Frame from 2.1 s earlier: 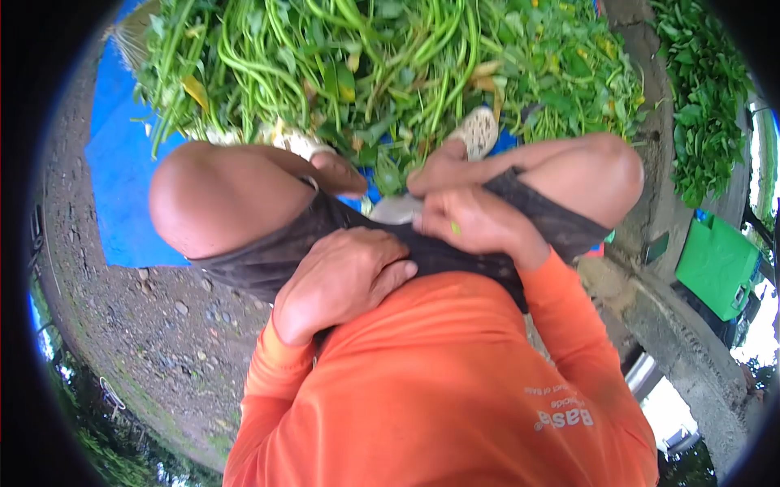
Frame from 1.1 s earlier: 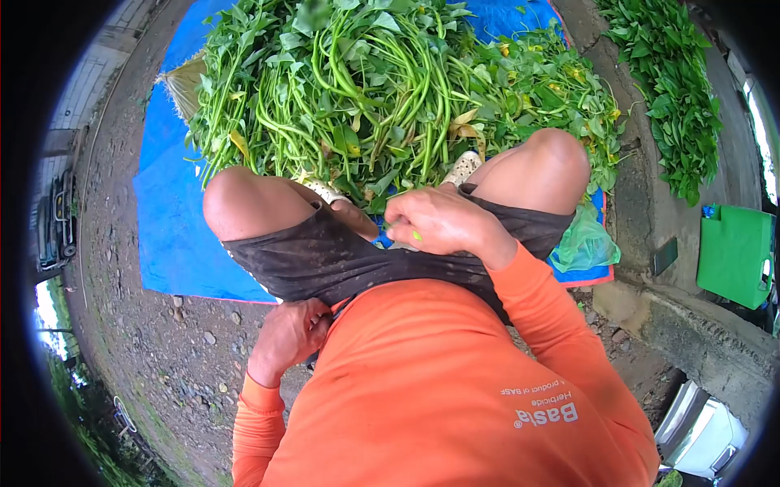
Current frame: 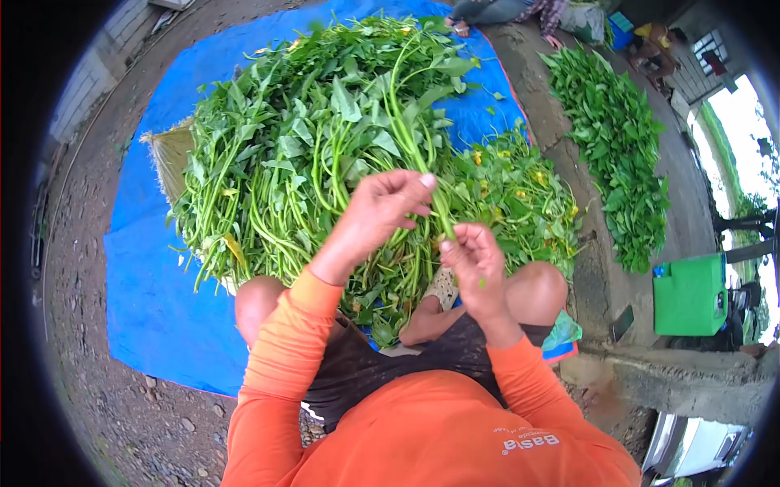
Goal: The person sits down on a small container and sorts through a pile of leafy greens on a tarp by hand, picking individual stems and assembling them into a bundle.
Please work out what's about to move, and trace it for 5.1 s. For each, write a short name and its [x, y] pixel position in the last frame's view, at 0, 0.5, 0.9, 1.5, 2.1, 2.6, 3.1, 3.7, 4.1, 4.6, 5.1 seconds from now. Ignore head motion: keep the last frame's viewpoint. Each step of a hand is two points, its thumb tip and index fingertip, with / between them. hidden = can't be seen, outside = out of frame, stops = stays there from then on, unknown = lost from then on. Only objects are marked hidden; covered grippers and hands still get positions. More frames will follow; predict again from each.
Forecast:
bundle of leafy green stems: [412, 146] [380, 138] [260, 126] [276, 125] [337, 142] [375, 150] [316, 157] [290, 153] [296, 155] [342, 159] [348, 155]
left hand: [430, 180]/[432, 189] [395, 185]/[392, 187] [273, 141]/[285, 146] [287, 148]/[298, 155] [355, 184]/[354, 185] [387, 192]/[387, 199] [318, 165]/[326, 178] [312, 158]/[310, 171] [323, 168]/[321, 185] [356, 176]/[370, 186] [348, 175]/[358, 199]
right hand: [444, 243]/[450, 232] [409, 197]/[407, 194] [432, 205]/[433, 206] [420, 190]/[429, 190] [475, 170]/[473, 159] [389, 155]/[388, 148] [475, 138]/[485, 133] [424, 188]/[428, 185] [442, 180]/[442, 166] [362, 220]/[363, 194] [373, 226]/[376, 220]

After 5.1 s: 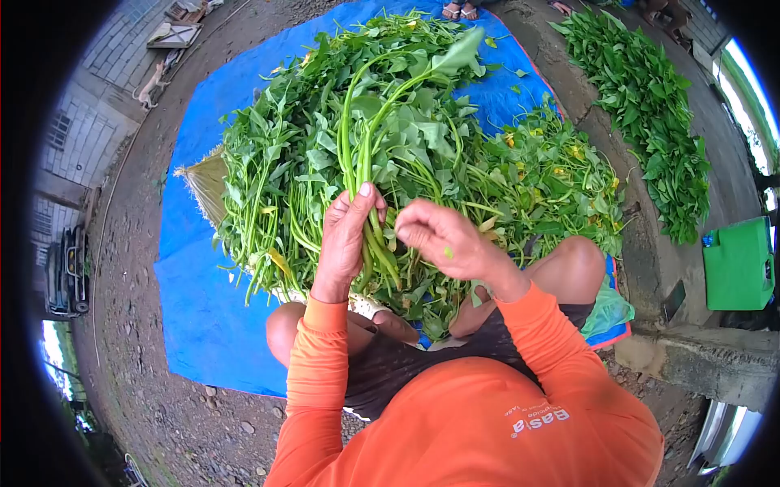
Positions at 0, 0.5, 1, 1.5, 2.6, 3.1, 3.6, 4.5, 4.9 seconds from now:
bundle of leafy green stems: [360, 164] [386, 174] [403, 189] [299, 167] [283, 179] [332, 185] [300, 182] [309, 179] [379, 183]
left hand: [363, 184]/[377, 205] [398, 200]/[407, 214] [419, 218]/[422, 226] [305, 172]/[316, 186] [311, 181]/[314, 197] [351, 183]/[363, 195] [321, 177]/[328, 187] [336, 184]/[342, 195] [401, 194]/[409, 189]
right hand: [392, 231]/[396, 223] [412, 173]/[414, 157] [421, 189]/[422, 187] [530, 133]/[540, 126] [460, 181]/[458, 155] [379, 222]/[371, 206] [451, 210]/[459, 209] [490, 169]/[490, 157] [419, 209]/[412, 192]

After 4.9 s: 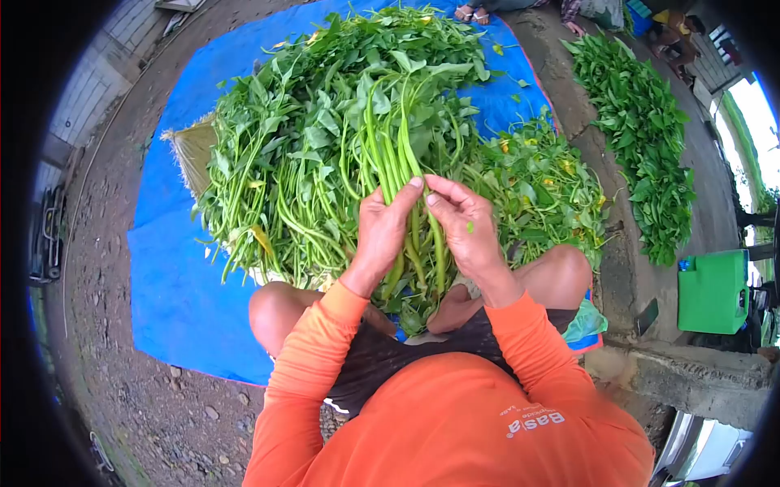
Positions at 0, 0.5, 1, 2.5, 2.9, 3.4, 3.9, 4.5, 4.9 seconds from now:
bundle of leafy green stems: [392, 164] [365, 172] [360, 148] [301, 148] [360, 158] [371, 161] [212, 162] [246, 163] [282, 154]
left hand: [415, 179]/[421, 175] [368, 163]/[383, 166] [376, 161]/[380, 160] [327, 154]/[333, 160] [379, 177]/[390, 169] [396, 193]/[400, 186] [226, 160]/[235, 145] [269, 158]/[273, 156] [311, 158]/[311, 155]
right hand: [430, 196]/[423, 178] [404, 179]/[408, 167] [399, 227]/[401, 227] [512, 161]/[513, 142] [410, 221]/[406, 198] [443, 178]/[440, 169] [412, 207]/[411, 205] [399, 147]/[394, 151] [435, 143]/[435, 143]

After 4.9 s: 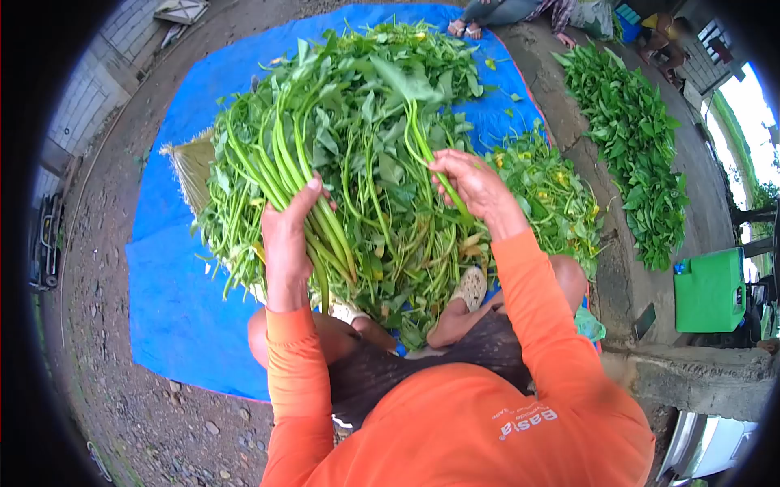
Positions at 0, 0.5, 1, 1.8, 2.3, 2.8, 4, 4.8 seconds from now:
bundle of leafy green stems: [288, 177] [309, 178] [386, 187] [430, 247] [493, 156] [345, 191] [293, 190] [270, 210]
left hand: [315, 180]/[315, 177] [335, 192]/[334, 188] [408, 215]/[411, 203] [439, 289]/[444, 270] [435, 228]/[393, 174] [369, 201]/[368, 214] [306, 195]/[309, 216] [293, 215]/[295, 226]
right hand: [432, 164]/[432, 164] [452, 170]/[463, 172] [417, 175]/[401, 173] [452, 232]/[408, 214] [436, 177]/[432, 171] [360, 163]/[359, 139] [413, 273]/[420, 265] [402, 206]/[404, 204]

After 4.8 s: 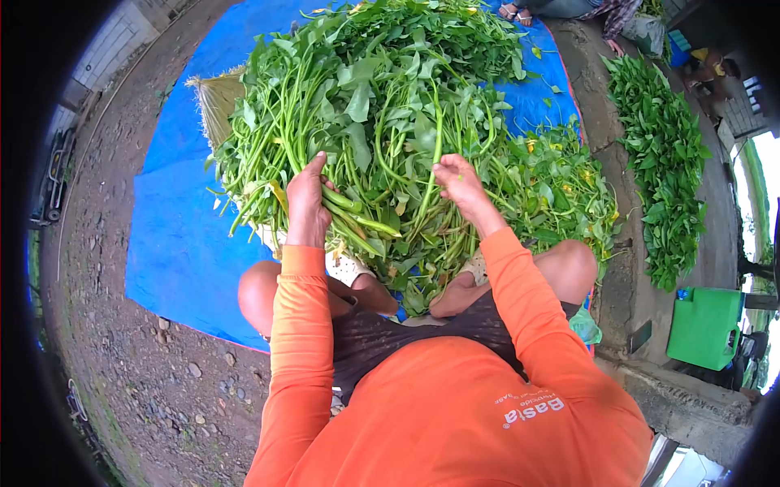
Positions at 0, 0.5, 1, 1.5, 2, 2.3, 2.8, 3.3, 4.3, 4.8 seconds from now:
bundle of leafy green stems: [299, 146] [332, 150] [362, 167] [351, 163] [324, 150] [327, 160] [338, 164] [338, 153] [366, 174] [373, 167]
left hand: [322, 155]/[322, 167] [361, 161]/[358, 173] [385, 168]/[392, 186] [376, 171]/[375, 177] [353, 153]/[350, 165] [354, 171]/[352, 179] [367, 170]/[365, 181] [369, 169]/[363, 182] [392, 188]/[393, 193] [399, 181]/[398, 190]
right hand: [434, 166]/[436, 165] [475, 168]/[478, 156] [403, 213]/[399, 207] [409, 243]/[409, 238] [463, 186]/[464, 189] [459, 174]/[465, 175] [455, 179]/[461, 180] [501, 154]/[494, 147] [399, 224]/[399, 216] [404, 217]/[408, 210]

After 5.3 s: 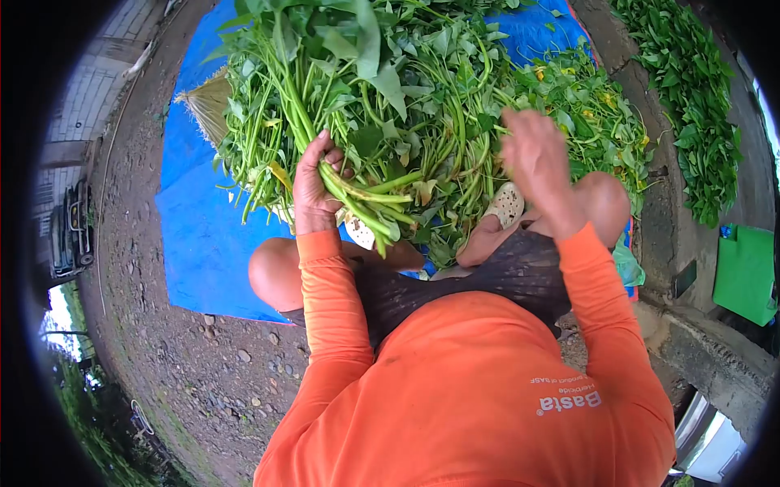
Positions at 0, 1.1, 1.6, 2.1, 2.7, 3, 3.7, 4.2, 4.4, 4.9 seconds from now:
bundle of leafy green stems: [302, 122] [304, 114] [290, 112] [326, 112] [297, 123] [330, 117] [259, 132] [297, 119] [296, 132] [295, 142]
left hand: [322, 133]/[323, 145] [324, 124]/[327, 138] [292, 132]/[315, 146] [336, 130]/[347, 146] [320, 128]/[322, 141] [350, 136]/[352, 149] [283, 133]/[287, 148] [327, 137]/[329, 143] [326, 138]/[329, 146] [320, 140]/[323, 149]
right hand: [512, 130]/[509, 119] [458, 219]/[454, 202] [481, 169]/[478, 173] [424, 186]/[426, 181] [462, 212]/[465, 210] [383, 178]/[387, 180] [583, 102]/[594, 94] [467, 147]/[470, 145] [464, 142]/[467, 138] [467, 120]/[472, 115]

